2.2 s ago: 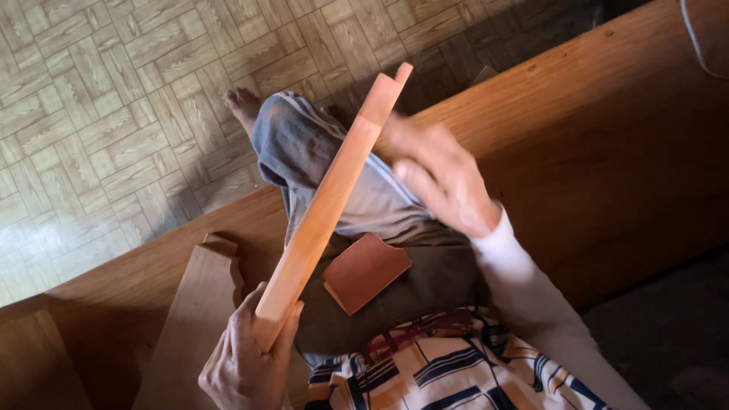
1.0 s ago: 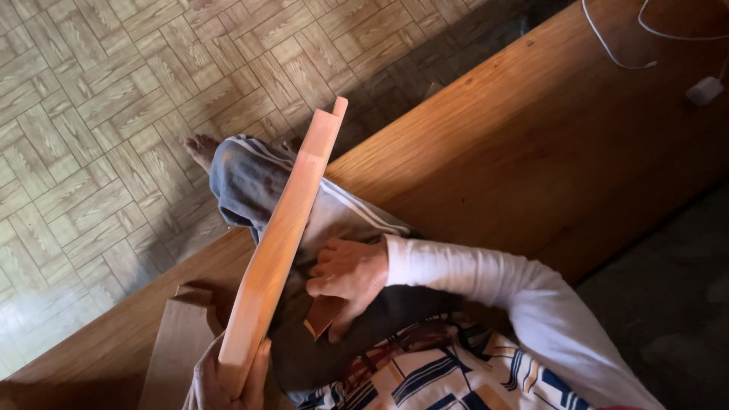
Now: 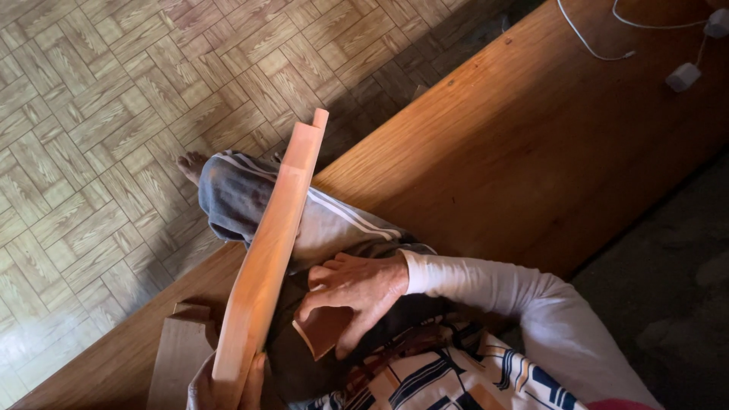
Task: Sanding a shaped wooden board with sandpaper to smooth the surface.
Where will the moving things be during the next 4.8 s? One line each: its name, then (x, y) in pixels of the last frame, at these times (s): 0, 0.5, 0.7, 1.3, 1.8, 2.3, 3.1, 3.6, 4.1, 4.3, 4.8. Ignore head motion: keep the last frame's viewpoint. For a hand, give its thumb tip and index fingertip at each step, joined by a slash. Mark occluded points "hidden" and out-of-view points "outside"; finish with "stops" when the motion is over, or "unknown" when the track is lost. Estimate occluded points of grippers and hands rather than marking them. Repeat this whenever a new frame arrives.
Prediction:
shaped orange wooden board: (267, 260) (275, 252) (274, 252) (274, 257) (279, 262) (278, 260) (280, 252) stops
reddish sandpaper piece: (323, 327) (374, 243) (376, 132) (314, 126) (314, 134) (310, 144) (330, 115) (315, 142) (321, 144) (326, 121) (318, 130)
left hand: (261, 356)/(253, 359) (259, 347)/(225, 348) (261, 346)/(223, 349) (264, 345)/(227, 347) (267, 345)/(230, 344) (270, 352)/(230, 345) (269, 347)/(231, 343) (270, 346)/(229, 343) (271, 344)/(232, 343) (273, 343)/(234, 340) (282, 345)/(233, 338)
right hand: (346, 358)/(304, 321) (385, 274)/(348, 230) (388, 175)/(372, 133) (315, 160)/(301, 138) (318, 166)/(306, 147) (320, 180)/(307, 155) (331, 144)/(323, 123) (324, 178)/(310, 155) (327, 176)/(313, 152) (328, 157)/(312, 132) (323, 168)/(312, 142)

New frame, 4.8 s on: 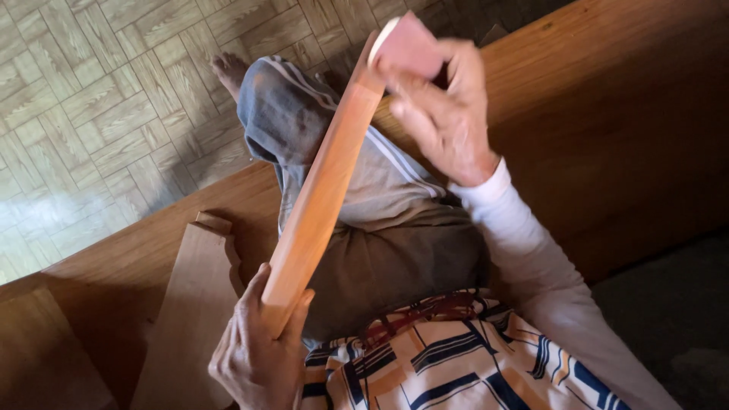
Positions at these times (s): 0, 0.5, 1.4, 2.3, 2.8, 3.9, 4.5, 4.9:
shaped orange wooden board: (322, 186) (297, 185) (288, 183) (276, 184) (283, 185) (309, 184) (315, 187) (318, 186)
reddish sandpaper piece: (406, 50) (384, 43) (401, 53) (369, 71) (370, 75) (396, 64) (399, 53) (395, 62)
left hand: (307, 286)/(260, 270) (268, 269)/(215, 262) (251, 264)/(207, 262) (238, 261)/(202, 274) (246, 262)/(206, 271) (293, 279)/(245, 273) (301, 278)/(254, 270) (305, 280)/(257, 270)
right hand: (397, 102)/(391, 65) (379, 91)/(367, 56) (386, 69)/(380, 54) (360, 114)/(358, 73) (364, 112)/(367, 79) (392, 109)/(380, 71) (390, 91)/(382, 54) (389, 98)/(376, 67)

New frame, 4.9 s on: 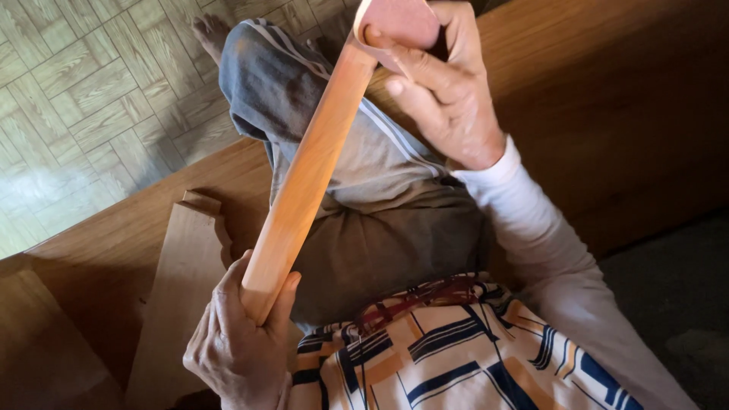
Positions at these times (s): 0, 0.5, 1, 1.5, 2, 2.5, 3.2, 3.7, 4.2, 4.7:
shaped orange wooden board: (310, 169) (314, 166) (319, 168) (323, 174) (323, 171) (319, 172) (316, 176) (305, 200) (311, 188) (292, 165)
reddish sandpaper piece: (398, 24) (432, 4) (439, 10) (415, 28) (417, 10) (401, 27) (357, 224) (371, 215) stops
left hand: (297, 270)/(245, 260) (295, 273)/(244, 261) (296, 277)/(248, 262) (307, 277)/(256, 262) (308, 274)/(255, 260) (303, 275)/(253, 259) (281, 282)/(234, 266) (284, 290)/(245, 273) (283, 288)/(245, 272) (233, 269)/(196, 258)
right hand: (390, 68)/(376, 30) (416, 41)/outside (422, 50)/(416, 3) (408, 82)/(395, 41) (410, 59)/(384, 22) (406, 80)/(385, 49) (358, 267)/(330, 229) (485, 54)/(475, 13) (413, 128)/(402, 9) (421, 17)/outside

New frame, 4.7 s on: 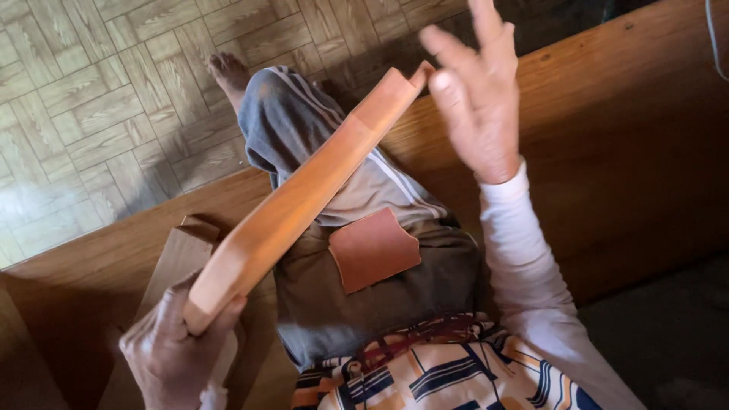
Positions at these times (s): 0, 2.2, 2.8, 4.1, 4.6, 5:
shaped orange wooden board: (304, 196) (297, 191) (337, 208) (332, 215) (338, 221) (339, 228)
reddish sandpaper piece: (374, 249) (374, 249) (367, 258) (403, 211) (436, 162) (465, 138)
left hand: (240, 294)/(204, 281) (241, 280)/(202, 274) (287, 305)/(247, 285) (292, 314)/(255, 294) (312, 332)/(276, 301) (324, 346)/(292, 300)
right hand: (439, 79)/(418, 38) (440, 111)/(443, 106) (372, 289)/(374, 242) (404, 252)/(405, 188) (445, 193)/(435, 166) (456, 186)/(440, 157)

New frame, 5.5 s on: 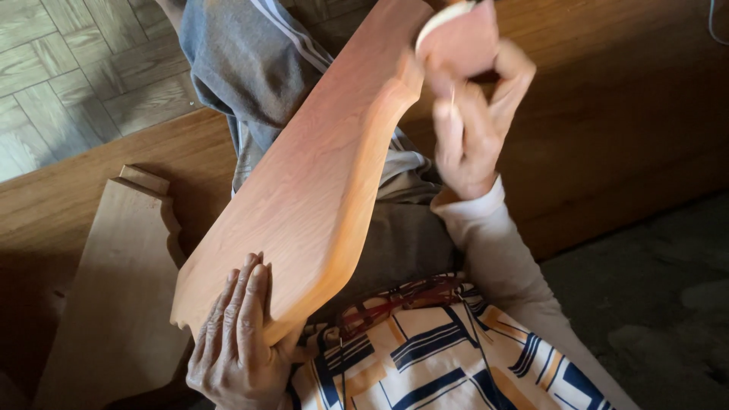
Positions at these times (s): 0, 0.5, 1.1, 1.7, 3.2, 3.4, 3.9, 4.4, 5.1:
shaped orange wooden board: (313, 182) (315, 178) (314, 178) (314, 175) (312, 146) (312, 139) (310, 118) (319, 123) (292, 124)
reddish sandpaper piece: (458, 43) (452, 35) (463, 19) (487, 21) (440, 9) outside outside outside (433, 4)
left hand: (301, 319)/(258, 268) (294, 296)/(254, 262) (295, 294)/(260, 262) (290, 296)/(253, 264) (273, 255)/(218, 229) (277, 252)/(219, 224) (286, 246)/(216, 205) (280, 253)/(227, 224) (265, 247)/(205, 225)
right hand: (451, 98)/(433, 73) (444, 87)/(430, 70) (455, 64)/(441, 39) (480, 78)/(465, 58) (426, 68)/(418, 32) (457, 3)/(447, 3) (438, 25)/(418, 6) outside (405, 62)/outside

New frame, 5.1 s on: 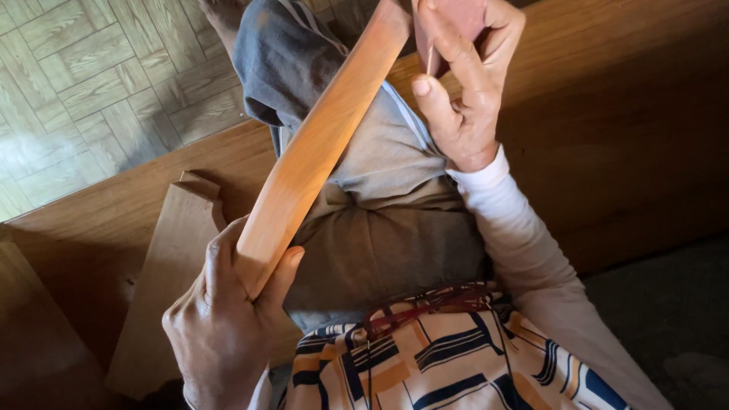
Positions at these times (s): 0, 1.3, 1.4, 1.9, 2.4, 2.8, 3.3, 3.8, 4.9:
shaped orange wooden board: (322, 137) (322, 172) (323, 171) (328, 169) (331, 173) (332, 169) (331, 171) (333, 170) (330, 192)
reddish sandpaper piece: (448, 27) (457, 30) (445, 40) (442, 38) (461, 9) (450, 22) (444, 38) (447, 36) (364, 234)
left hand: (296, 247)/(246, 226) (337, 265)/(298, 229) (337, 263)/(292, 230) (322, 264)/(280, 228) (320, 262)/(281, 227) (320, 261)/(280, 227) (317, 263)/(278, 228) (317, 264)/(274, 227) (219, 289)/(227, 260)
right hand: (422, 80)/(430, 9) (459, 60)/(452, 21) (444, 85)/(450, 17) (434, 92)/(434, 106) (437, 61)/(440, 4) (440, 70)/(423, 37) (452, 76)/(436, 75) (458, 67)/(434, 36) (498, 54)/(460, 24)

